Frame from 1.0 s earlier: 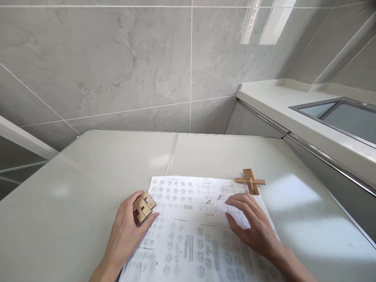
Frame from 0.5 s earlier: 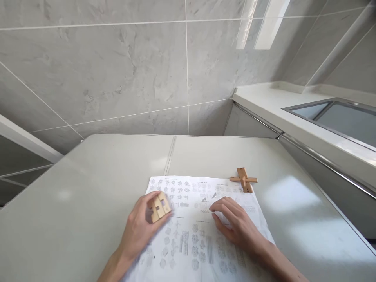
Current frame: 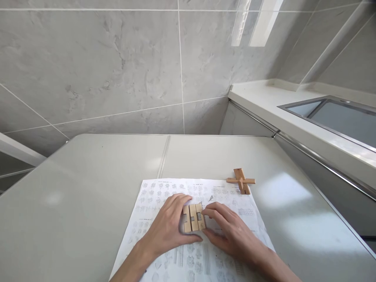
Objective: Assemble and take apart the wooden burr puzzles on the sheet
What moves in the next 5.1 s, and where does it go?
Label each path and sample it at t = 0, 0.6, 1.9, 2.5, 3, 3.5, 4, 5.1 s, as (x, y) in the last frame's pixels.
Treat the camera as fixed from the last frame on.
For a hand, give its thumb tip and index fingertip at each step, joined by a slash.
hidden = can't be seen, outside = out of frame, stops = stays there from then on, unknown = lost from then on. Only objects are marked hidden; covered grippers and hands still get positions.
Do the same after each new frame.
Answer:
light notched wooden block: (187, 219) (177, 214) (179, 202) (186, 211) (189, 214) (192, 218) (190, 220) (185, 215)
light notched wooden block: (201, 216) (202, 214) (200, 213) (197, 221) (201, 223) (202, 225) (201, 228) (195, 218)
light notched wooden block: (194, 218) (179, 208) stops
left hand: (200, 241)/(195, 203) (184, 230)/(182, 205) (186, 213)/(186, 197) (188, 214)/(197, 205) (193, 226)/(195, 205) (196, 228)/(196, 206) (198, 232)/(197, 209) (194, 223)/(198, 218)
right hand: (208, 226)/(200, 217) (208, 226)/(202, 213) (206, 226)/(201, 203) (205, 232)/(196, 211) (203, 233)/(192, 213) (204, 236)/(193, 213) (199, 236)/(192, 213) (205, 222)/(201, 218)

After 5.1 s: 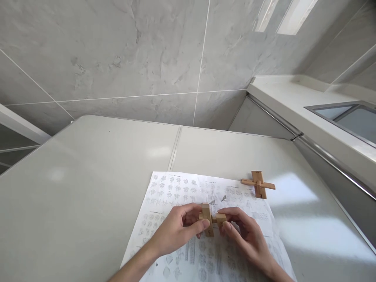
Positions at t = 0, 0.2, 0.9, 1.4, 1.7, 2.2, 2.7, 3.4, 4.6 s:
light notched wooden block: (206, 215) (203, 209) (191, 201) (199, 204) (200, 203) (202, 205) (204, 205) (206, 212) (207, 226)
light notched wooden block: (217, 219) (214, 214) (200, 209) (203, 217) (203, 218) (206, 219) (209, 221) (210, 227) (213, 236)
light notched wooden block: (210, 230) (210, 230) (210, 221) (225, 218) (229, 214) (221, 210) (219, 216) (217, 221) (218, 232)
left hand: (214, 223)/(215, 217) (209, 213)/(208, 215) (190, 192)/(199, 200) (196, 198)/(204, 199) (196, 198)/(205, 199) (198, 200)/(201, 202) (202, 207)/(204, 200) (217, 242)/(210, 201) (215, 251)/(221, 213)
right hand: (224, 223)/(218, 217) (226, 219)/(222, 210) (214, 230)/(208, 205) (221, 230)/(224, 207) (224, 225)/(227, 201) (228, 210)/(221, 210) (224, 218)/(218, 212) (224, 225)/(216, 219) (225, 237)/(215, 229)

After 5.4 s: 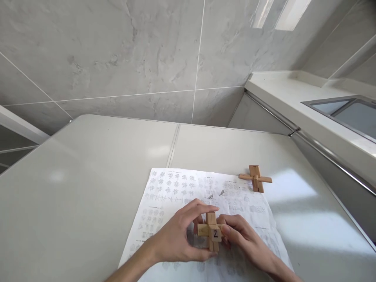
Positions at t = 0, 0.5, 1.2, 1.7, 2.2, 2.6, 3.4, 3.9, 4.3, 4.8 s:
light notched wooden block: (212, 232) (231, 186) (239, 178) stops
light notched wooden block: (212, 232) (231, 186) (239, 178) stops
light notched wooden block: (212, 232) (231, 186) (239, 178) stops
flat brown notched wooden slat: (256, 179) (256, 179) (256, 179) (256, 179) (256, 179) (256, 179) (256, 179) (256, 173) (265, 177) (213, 211)
flat brown slat with oval slot: (256, 179) (256, 179) (256, 179) (256, 179) (256, 179) (256, 179) (256, 179) (256, 173) (265, 179) (212, 222)
flat brown notched slat marked 3: (256, 179) (256, 179) (256, 179) (256, 179) (256, 179) (256, 179) (256, 179) (256, 173) (263, 178) (215, 219)
left hand: (213, 261)/(220, 211) (209, 230)/(204, 192) (206, 225)/(206, 197) (203, 210)/(206, 202) (201, 205)/(203, 202) (200, 202)/(200, 201) (198, 198)/(199, 198) (198, 199)/(199, 199) (200, 201)/(201, 201) (216, 268)/(208, 195)
right hand: (219, 222)/(229, 244) (234, 190)/(232, 202) (241, 184)/(235, 191) (226, 195)/(227, 203) (226, 196)/(226, 202) (234, 190)/(243, 207) (258, 179)/(264, 194) (259, 178)/(261, 184) (249, 185)/(246, 201) (212, 231)/(211, 243)

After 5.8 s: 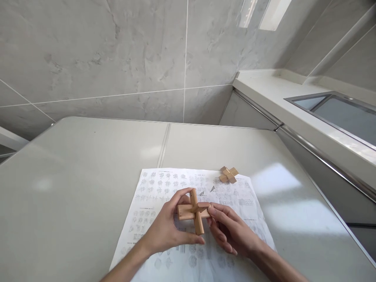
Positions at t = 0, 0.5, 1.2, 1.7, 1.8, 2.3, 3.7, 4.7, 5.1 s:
flat brown notched wooden slat: (197, 210) (198, 211) (201, 210) (198, 213) (199, 213) (196, 211) (156, 175) (147, 180) (147, 180)
flat brown slat with oval slot: (197, 212) (197, 214) (195, 222) (193, 225) (194, 225) (191, 222) (197, 198) (193, 223) (191, 224)
flat brown notched slat marked 3: (196, 211) (196, 212) (197, 219) (196, 224) (197, 224) (201, 221) (203, 200) (199, 223) (200, 224)
left hand: (208, 249)/(196, 191) (209, 248)/(197, 191) (201, 261)/(202, 199) (199, 267)/(202, 201) (200, 266)/(203, 203) (200, 254)/(199, 197) (152, 178)/(155, 178) (193, 260)/(191, 187) (196, 264)/(197, 197)
right hand: (207, 207)/(208, 224) (209, 206)/(209, 224) (210, 221)/(214, 240) (209, 225)/(216, 245) (208, 224)/(217, 246) (209, 221)/(219, 240) (211, 205)/(216, 229) (211, 223)/(223, 243) (212, 225)/(223, 243)

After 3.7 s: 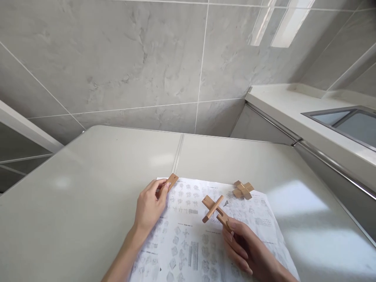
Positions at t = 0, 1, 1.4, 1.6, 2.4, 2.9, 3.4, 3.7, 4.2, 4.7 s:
flat brown notched wooden slat: (171, 182) (162, 187) stops
flat brown slat with oval slot: (213, 209) (209, 234) (208, 235) (204, 233) (195, 215) (196, 215) (197, 221) (197, 223) (192, 214) (174, 201)
flat brown notched slat marked 3: (219, 212) (214, 235) (215, 236) (216, 235) (224, 214) (221, 209) (206, 224) (206, 223) (198, 214) (179, 203)
left hand: (168, 184)/(170, 185) (209, 274)/(206, 197) (212, 279)/(213, 208) (207, 270)/(211, 208) (194, 232)/(201, 196) (198, 234)/(202, 199) (211, 250)/(213, 205) (206, 238)/(216, 207) (206, 233)/(209, 213) (178, 205)/(187, 193)
right hand: (226, 219)/(232, 245) (227, 238)/(240, 261) (228, 239)/(240, 262) (227, 236)/(241, 257) (235, 217)/(249, 243) (224, 218)/(236, 238) (216, 240)/(214, 242) (218, 241)/(213, 239) (220, 241)/(213, 243) (219, 241)/(214, 244)

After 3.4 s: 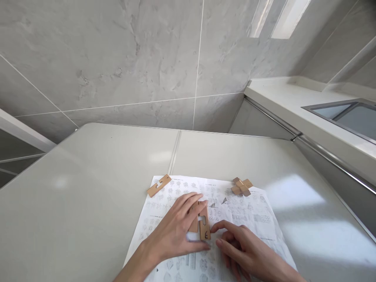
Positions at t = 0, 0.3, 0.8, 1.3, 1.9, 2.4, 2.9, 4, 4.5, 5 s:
light notched wooden block: (241, 186) (241, 186) (241, 186) (241, 186) (241, 186) (241, 186) (241, 186) (219, 203) (223, 222) (225, 221)
light notched wooden block: (241, 186) (241, 186) (241, 186) (241, 186) (241, 186) (241, 186) (241, 186) (219, 203) (222, 209) (221, 205)
light notched wooden block: (241, 186) (241, 186) (241, 186) (241, 186) (241, 186) (241, 186) (241, 186) (222, 203) (228, 218) (226, 214)
flat brown slat with oval slot: (194, 220) (195, 222) (189, 213) (170, 200) (165, 188) (162, 187) stops
flat brown notched slat marked 3: (204, 222) (203, 222) (196, 213) (176, 202) (170, 194) stops
left hand: (209, 249)/(210, 203) (204, 237)/(214, 205) (203, 232)/(207, 212) (175, 204)/(184, 191) (168, 197)/(168, 177) (148, 177)/(150, 170) (152, 182)/(150, 170) (231, 218)/(226, 193) (237, 247)/(229, 206) (236, 238)/(222, 201)
right hand: (214, 239)/(212, 241) (216, 240)/(211, 238) (218, 240)/(211, 242) (217, 240)/(212, 243) (217, 240)/(212, 244) (235, 207)/(230, 206) (241, 194)/(241, 186) (233, 213)/(226, 210) (225, 227)/(225, 236) (221, 214)/(220, 220)

